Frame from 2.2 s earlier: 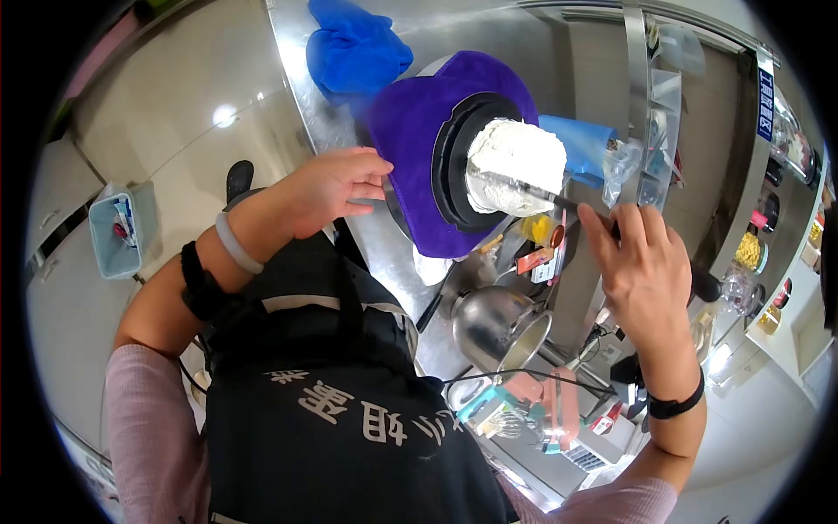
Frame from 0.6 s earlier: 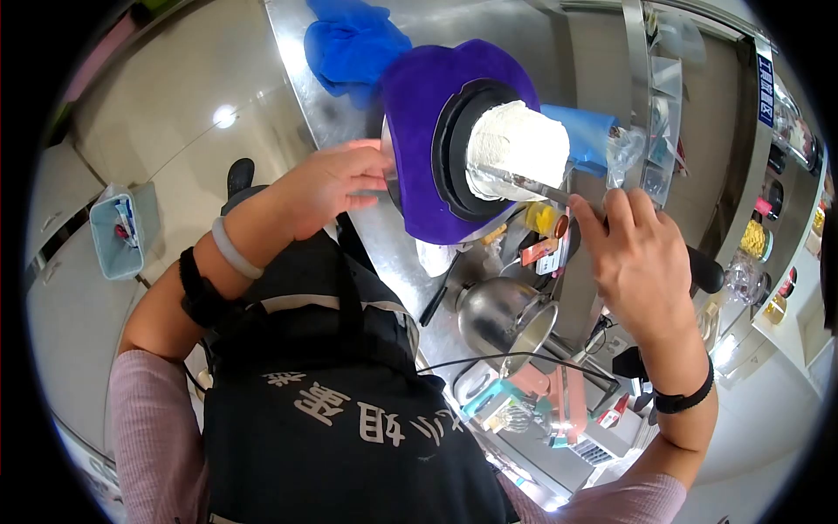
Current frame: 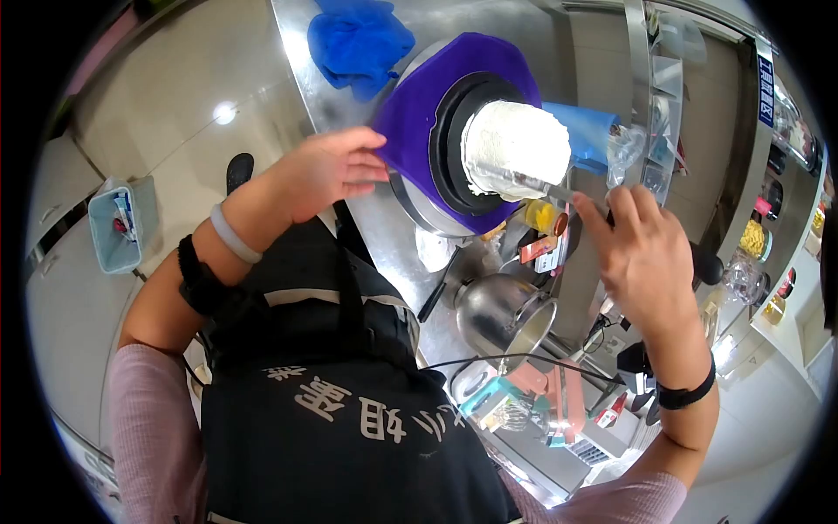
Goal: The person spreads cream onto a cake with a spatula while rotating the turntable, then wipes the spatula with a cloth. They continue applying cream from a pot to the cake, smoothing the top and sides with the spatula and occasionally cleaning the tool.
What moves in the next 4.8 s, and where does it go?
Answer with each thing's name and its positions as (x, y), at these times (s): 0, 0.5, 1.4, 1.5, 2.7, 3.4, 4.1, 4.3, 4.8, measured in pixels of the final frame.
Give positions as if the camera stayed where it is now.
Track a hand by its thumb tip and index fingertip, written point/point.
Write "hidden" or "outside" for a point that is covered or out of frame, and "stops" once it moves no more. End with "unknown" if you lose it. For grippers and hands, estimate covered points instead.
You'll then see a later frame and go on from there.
metal icing spatula with black handle: (566, 195) (564, 175) (565, 175) (565, 192) (573, 179) (590, 171) (603, 189) (605, 166) (606, 178)
cake turntable covered with purple cloth: (453, 139) (454, 140) (456, 143) (456, 142) (450, 139) (461, 140) (470, 134) (470, 136) (472, 142)
left hand: (377, 147)/(394, 151) (381, 145)/(394, 151) (391, 136)/(403, 149) (386, 127)/(400, 138) (390, 131)/(394, 141) (394, 120)/(404, 132) (394, 117)/(406, 128) (400, 127)/(408, 139) (395, 131)/(399, 141)
right hand: (605, 221)/(593, 187) (604, 217)/(595, 181) (605, 216)/(592, 180) (603, 220)/(591, 184) (623, 212)/(598, 174) (635, 192)/(618, 167) (646, 204)/(629, 179) (646, 194)/(633, 169) (656, 207)/(628, 180)

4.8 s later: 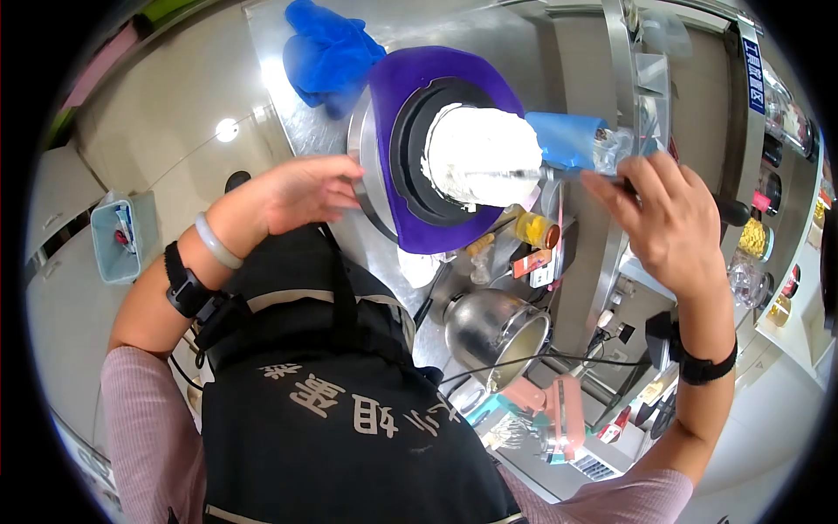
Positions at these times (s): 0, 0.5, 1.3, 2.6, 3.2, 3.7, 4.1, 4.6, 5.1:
metal icing spatula with black handle: (570, 176) (571, 198) (572, 182) (560, 188) (609, 335) (485, 412) (486, 400) (463, 410) (530, 271)
cake turntable covered with purple cloth: (432, 151) (431, 149) (433, 148) (433, 151) (453, 158) (448, 165) (454, 168) (458, 167) (455, 158)
white frosted cake on black board: (482, 156) (484, 152) (485, 150) (480, 151) (482, 152) (474, 140) (483, 149) stops
left hand: (354, 145)/(361, 155) (328, 108)/(367, 145) (322, 114)/(368, 148) (324, 124)/(363, 156) (346, 108)/(366, 137) (362, 132)/(364, 164) (365, 152)/(376, 182) (362, 137)/(374, 171) (357, 116)/(373, 140)
right hand: (630, 204)/(593, 175) (622, 213)/(592, 183) (617, 203)/(594, 176) (615, 210)/(583, 182) (609, 381)/(618, 357) (472, 428)/(479, 416) (475, 418)/(487, 407) (460, 425)/(456, 412) (513, 310)/(530, 293)

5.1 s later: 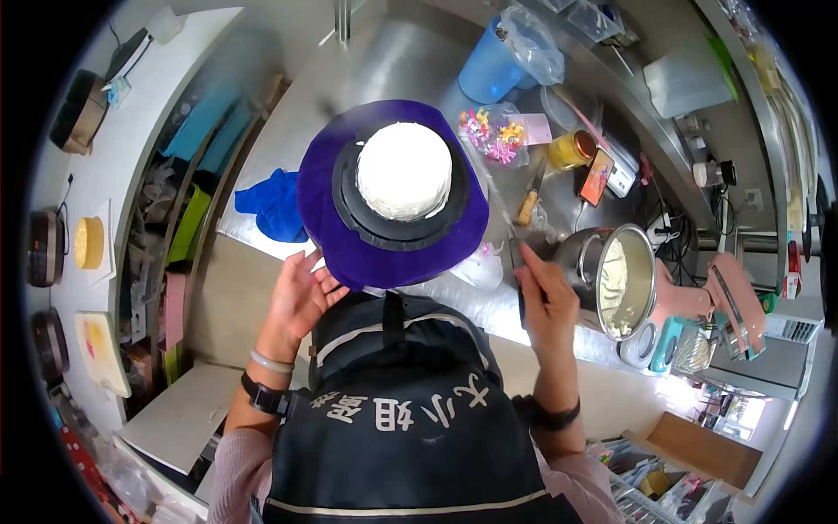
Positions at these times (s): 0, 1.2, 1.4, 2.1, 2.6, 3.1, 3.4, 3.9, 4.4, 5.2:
metal icing spatula with black handle: (511, 228) (478, 188) (462, 226) (480, 165) (477, 164) (467, 198) (460, 215) (409, 217) (375, 218) (387, 214)
cake turntable covered with purple cloth: (393, 195) (389, 190) (390, 189) (387, 189) (389, 191) (383, 195) (378, 200) (364, 211) (348, 222) (361, 223)
white frosted cake on black board: (403, 172) (406, 179) (407, 180) (402, 181) (400, 181) (400, 179) (397, 179) (389, 185) (370, 196) (378, 186)
left hand: (302, 245)/(333, 241) (302, 241)/(329, 235) (283, 231)/(309, 222) (299, 237)/(320, 233) (299, 239)/(321, 234) (309, 251)/(330, 244) (330, 264)/(350, 263) (331, 268)/(353, 268) (306, 265)/(330, 254) (290, 254)/(325, 244)
right hand: (525, 273)/(526, 246) (505, 217)/(492, 193) (500, 239)/(481, 217) (510, 196)/(496, 176) (509, 198)/(491, 177) (499, 228)/(480, 204) (492, 238)/(471, 217) (466, 231)/(422, 212) (406, 215)/(390, 199) (419, 207)/(397, 193)

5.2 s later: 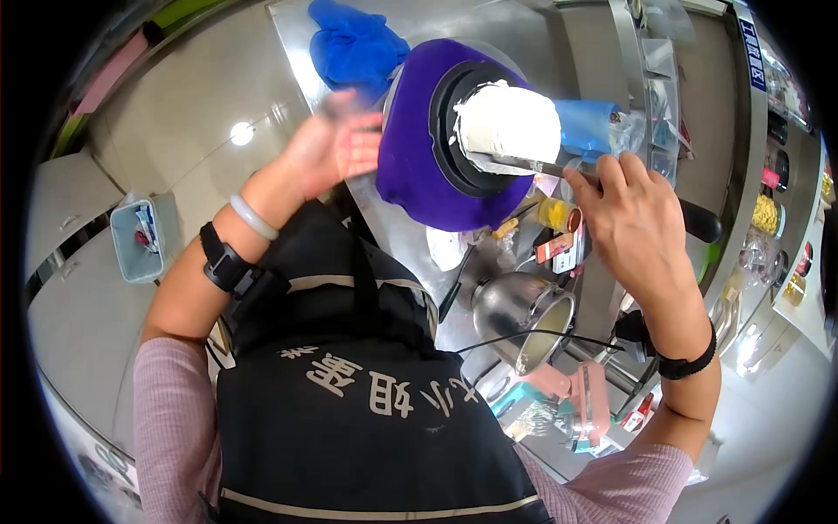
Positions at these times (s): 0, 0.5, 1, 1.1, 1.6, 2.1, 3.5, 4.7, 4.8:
metal icing spatula with black handle: (554, 170) (558, 169) (555, 172) (555, 173) (555, 167) (560, 158) (573, 156) (585, 345) (542, 382)
white frosted cake on black board: (505, 128) (510, 131) (509, 138) (508, 139) (505, 136) (505, 130) (497, 131) (466, 126) (463, 117)
left hand: (354, 93)/(390, 119) (340, 90)/(387, 109) (359, 104)/(392, 135) (354, 91)/(393, 117) (363, 117)/(402, 149) (346, 87)/(396, 108) (358, 100)/(404, 128) (393, 62)/(410, 93) (396, 60)/(412, 93)
right hand: (595, 196)/(584, 170) (597, 198)/(589, 175) (595, 202)/(584, 171) (601, 204)/(582, 169) (595, 196)/(585, 164) (602, 177)/(588, 154) (618, 171)/(594, 151) (576, 379)/(582, 360) (539, 396)/(545, 380)

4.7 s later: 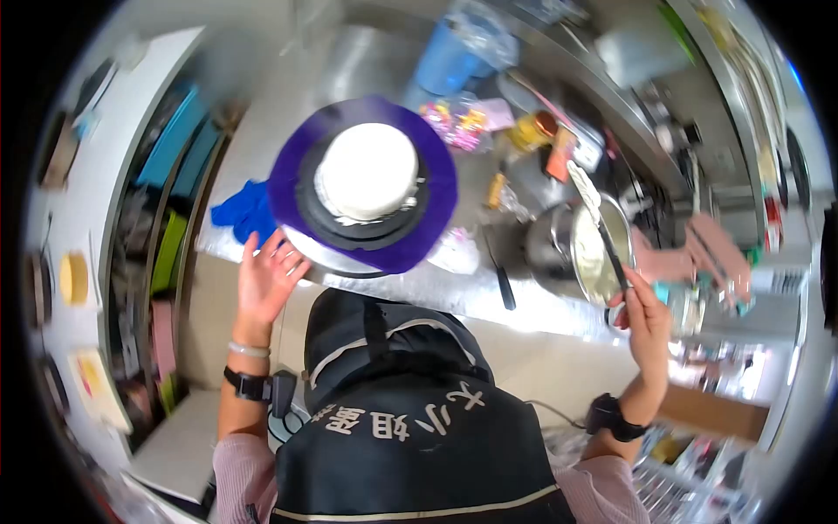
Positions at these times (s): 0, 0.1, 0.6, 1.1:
metal icing spatula with black handle: (610, 249) (617, 305) (604, 311) (596, 331)
left hand: (255, 229)/(286, 226) (255, 226)/(288, 224) (241, 198)/(238, 208) (243, 202)/(240, 207)
right hand: (627, 291)/(620, 266) (621, 322)/(620, 300) (606, 328)/(611, 310) (600, 349)/(594, 338)

